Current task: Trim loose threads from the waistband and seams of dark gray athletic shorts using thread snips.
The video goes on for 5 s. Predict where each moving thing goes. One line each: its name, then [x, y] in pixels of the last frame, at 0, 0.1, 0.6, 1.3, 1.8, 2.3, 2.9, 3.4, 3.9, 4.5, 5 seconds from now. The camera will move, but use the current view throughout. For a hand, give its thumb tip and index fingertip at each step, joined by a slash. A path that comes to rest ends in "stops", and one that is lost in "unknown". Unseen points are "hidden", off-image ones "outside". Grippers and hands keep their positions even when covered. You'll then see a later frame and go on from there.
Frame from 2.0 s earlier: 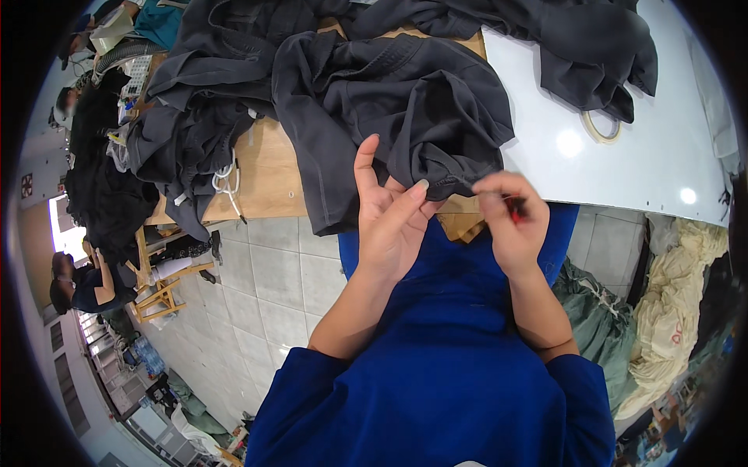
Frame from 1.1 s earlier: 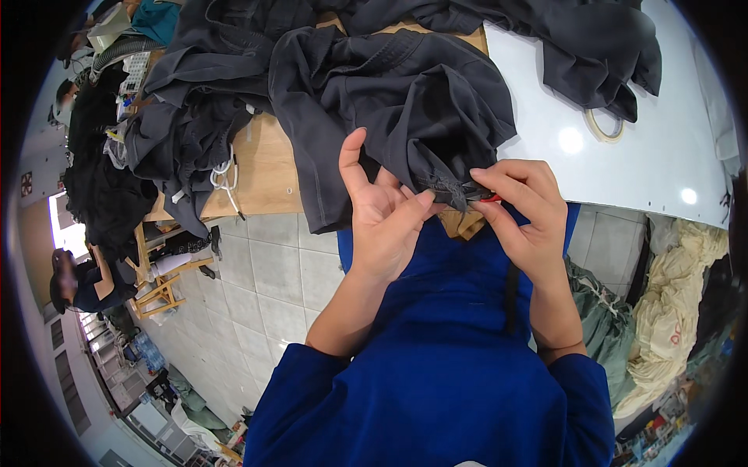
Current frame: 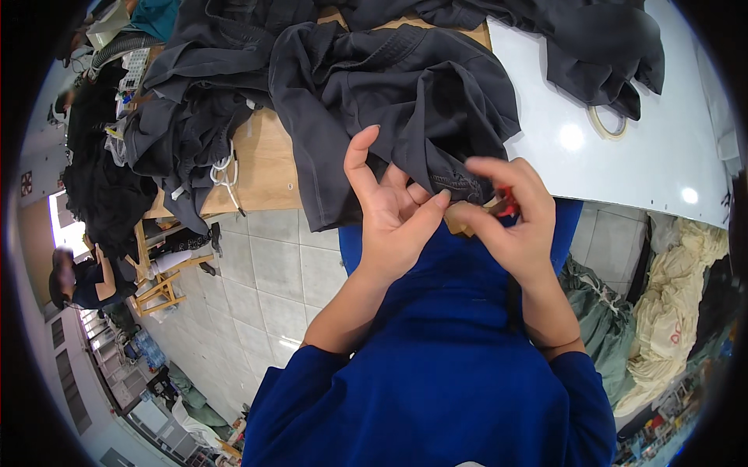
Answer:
red thread snips: [505, 203] [509, 206] [520, 264] [490, 198] [487, 200] [473, 202] [475, 202] [490, 198] [484, 195] [494, 208] [499, 195]
right hand: [462, 212]/[478, 167] [473, 193]/[480, 171] [478, 282]/[493, 230] [487, 212]/[489, 173] [487, 215]/[484, 176] [476, 217]/[474, 178] [476, 216]/[475, 181] [486, 214]/[489, 180] [483, 210]/[485, 173] [467, 198]/[470, 170] [490, 209]/[493, 170]

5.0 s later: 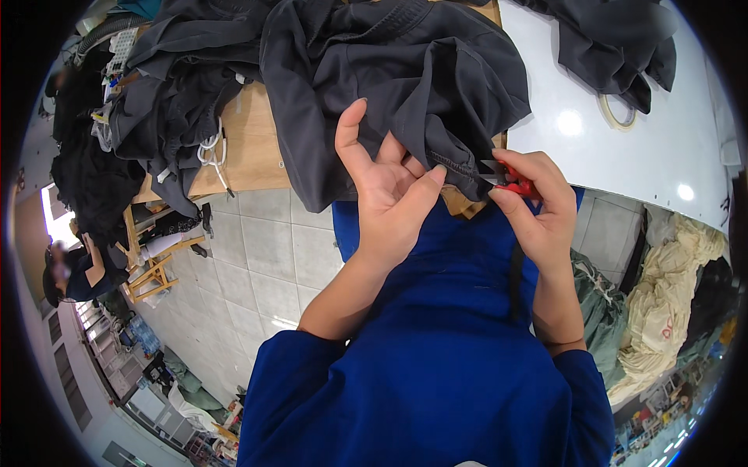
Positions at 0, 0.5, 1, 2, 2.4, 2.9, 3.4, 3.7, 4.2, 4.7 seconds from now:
red thread snips: [508, 179] [494, 175] [507, 218] [498, 189] [489, 188] [501, 213] [524, 195] [513, 209] [510, 179] [556, 164]
left hand: [438, 174]/[358, 100] [440, 181]/[364, 104] [446, 184]/[370, 103] [433, 182]/[369, 99] [436, 182]/[367, 97] [433, 179]/[371, 101] [419, 179]/[354, 122] [435, 191]/[356, 122] [428, 182]/[348, 115] [441, 204]/[424, 183]
right hand: [498, 193]/[502, 152] [491, 189]/[495, 154] [468, 196]/[482, 162] [495, 203]/[498, 167] [493, 201]/[494, 171] [462, 193]/[464, 166] [484, 190]/[492, 158] [467, 185]/[472, 163] [484, 198]/[494, 143] [521, 160]/[513, 165]

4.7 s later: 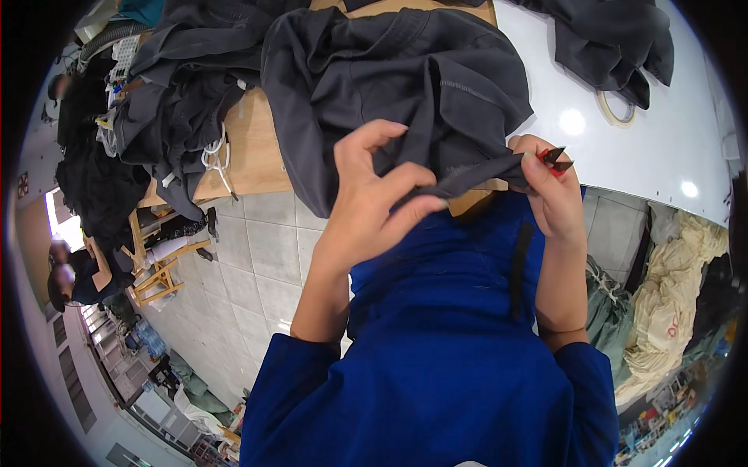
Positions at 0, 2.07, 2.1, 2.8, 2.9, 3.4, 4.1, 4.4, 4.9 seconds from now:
red thread snips: [552, 161] [538, 213] [548, 212] [513, 194] [511, 194] [500, 183] [613, 181] [529, 119] [711, 175]
dark gray athletic shorts: [394, 96] [404, 112] [402, 113] [406, 110] [405, 111] [405, 110] [402, 110] [414, 115] outside
left hand: [438, 205]/[421, 184] [473, 191]/[465, 151] [475, 192]/[468, 154] [455, 174]/[453, 149] [454, 176]/[452, 151] [461, 178]/[456, 155] [404, 186]/[421, 184] [404, 71]/[388, 65] unknown
right hand: [516, 159]/[509, 164] [498, 187]/[496, 173] [508, 179]/[503, 170] [515, 199]/[521, 180] [513, 199]/[519, 182] [504, 194]/[514, 180] [607, 151]/[593, 142] [516, 110]/[516, 98] [720, 191]/[685, 129]

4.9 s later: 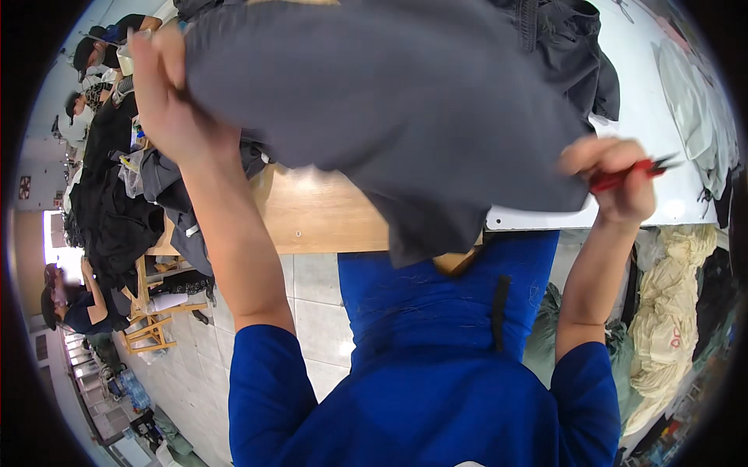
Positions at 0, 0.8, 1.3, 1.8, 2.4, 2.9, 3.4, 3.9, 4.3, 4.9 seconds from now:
red thread snips: [629, 174] [515, 186] [513, 202] [511, 205] stops
dark gray athletic shorts: [403, 117] [384, 190] [392, 186] [392, 187] [385, 189] [386, 184] [378, 186] [387, 178] [274, 61] [259, 86]
left hand: [174, 50]/[195, 56] [321, 220]/[318, 213] [386, 226]/[374, 217] [344, 163]/[336, 163] [249, 203]/[240, 188] [316, 144]/[308, 143] [239, 173]/[238, 164] [328, 143]/[298, 110] [119, 16]/[108, 23] [260, 139]/[224, 141]
right hand: [643, 182]/[598, 151] [499, 178]/[490, 177] [496, 189]/[490, 188] [495, 192]/[490, 192] [492, 191]/[489, 193] stops

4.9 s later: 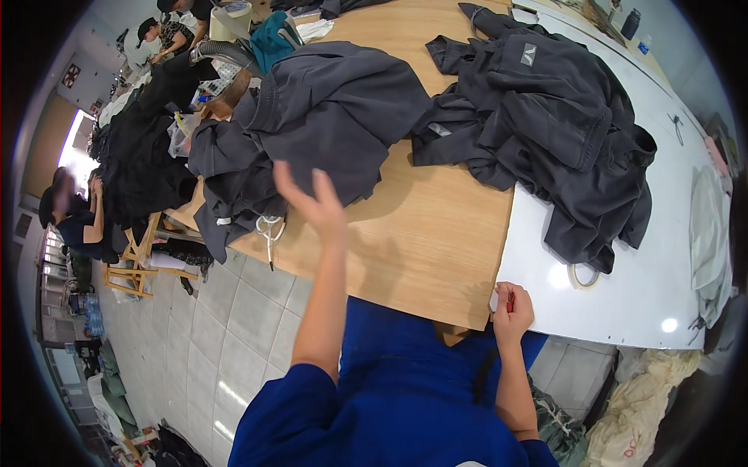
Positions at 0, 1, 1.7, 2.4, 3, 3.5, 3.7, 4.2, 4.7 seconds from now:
red thread snips: [511, 301] [590, 204] [539, 190] [509, 279] [486, 297] [485, 322] [483, 330] [533, 301] [532, 304]
dark gray athletic shorts: [590, 175] [571, 161] [550, 161] [484, 231] [482, 223] [478, 232] [468, 234] [479, 233] [475, 231]
left hand: [322, 171]/[287, 157] [437, 214]/[436, 194] [412, 197]/[416, 186] [384, 248]/[378, 225] [445, 308]/[450, 287] [375, 264]/[387, 251] [351, 256]/[368, 241] [370, 245]/[396, 241] [424, 286]/[439, 275]
right hand: [501, 289]/[501, 288] [587, 181]/[581, 187] [516, 192]/[500, 168] [508, 281]/[510, 258] [486, 305]/[483, 280] [489, 313]/[487, 290] [492, 326]/[488, 300] [518, 293]/[515, 290] [520, 291]/[514, 288]

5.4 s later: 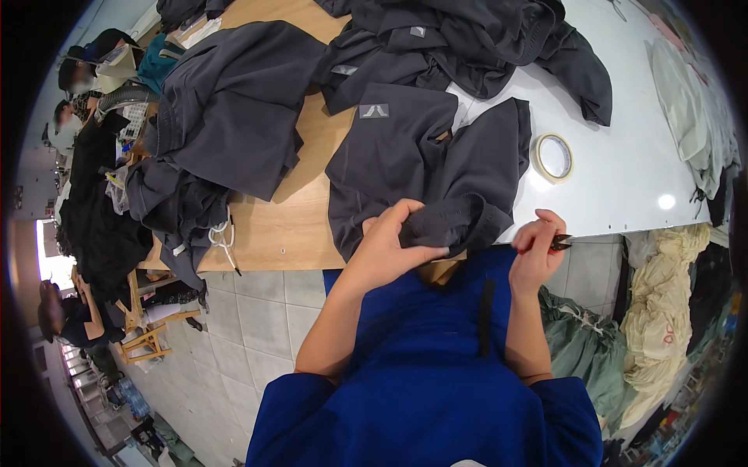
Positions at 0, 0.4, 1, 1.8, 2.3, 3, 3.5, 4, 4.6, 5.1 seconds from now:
red thread snips: [554, 243] [505, 246] [478, 257] [507, 244] [451, 244] [469, 241] [450, 253] hidden hidden [485, 227]
dark gray athletic shorts: [423, 175] [422, 188] [424, 187] [423, 192] [418, 188] [410, 185] [404, 190] [379, 199] [382, 199] [388, 188]
left hand: [435, 246]/[428, 220] [429, 246]/[435, 235] [438, 256]/[436, 239] [399, 219]/[396, 201] [391, 222]/[394, 198] [410, 243]/[412, 229] [429, 259]/[418, 244] [450, 239]/[441, 208] [457, 237]/[448, 231] [404, 209]/[400, 215]
right hand: [545, 221]/[533, 204] [487, 245]/[488, 223] [470, 265]/[471, 244] [487, 237]/[484, 222] [439, 250]/[440, 215] [452, 238]/[449, 225] [432, 254]/[426, 238] [460, 212]/[457, 208] [464, 212]/[463, 213] [462, 217]/[459, 186]

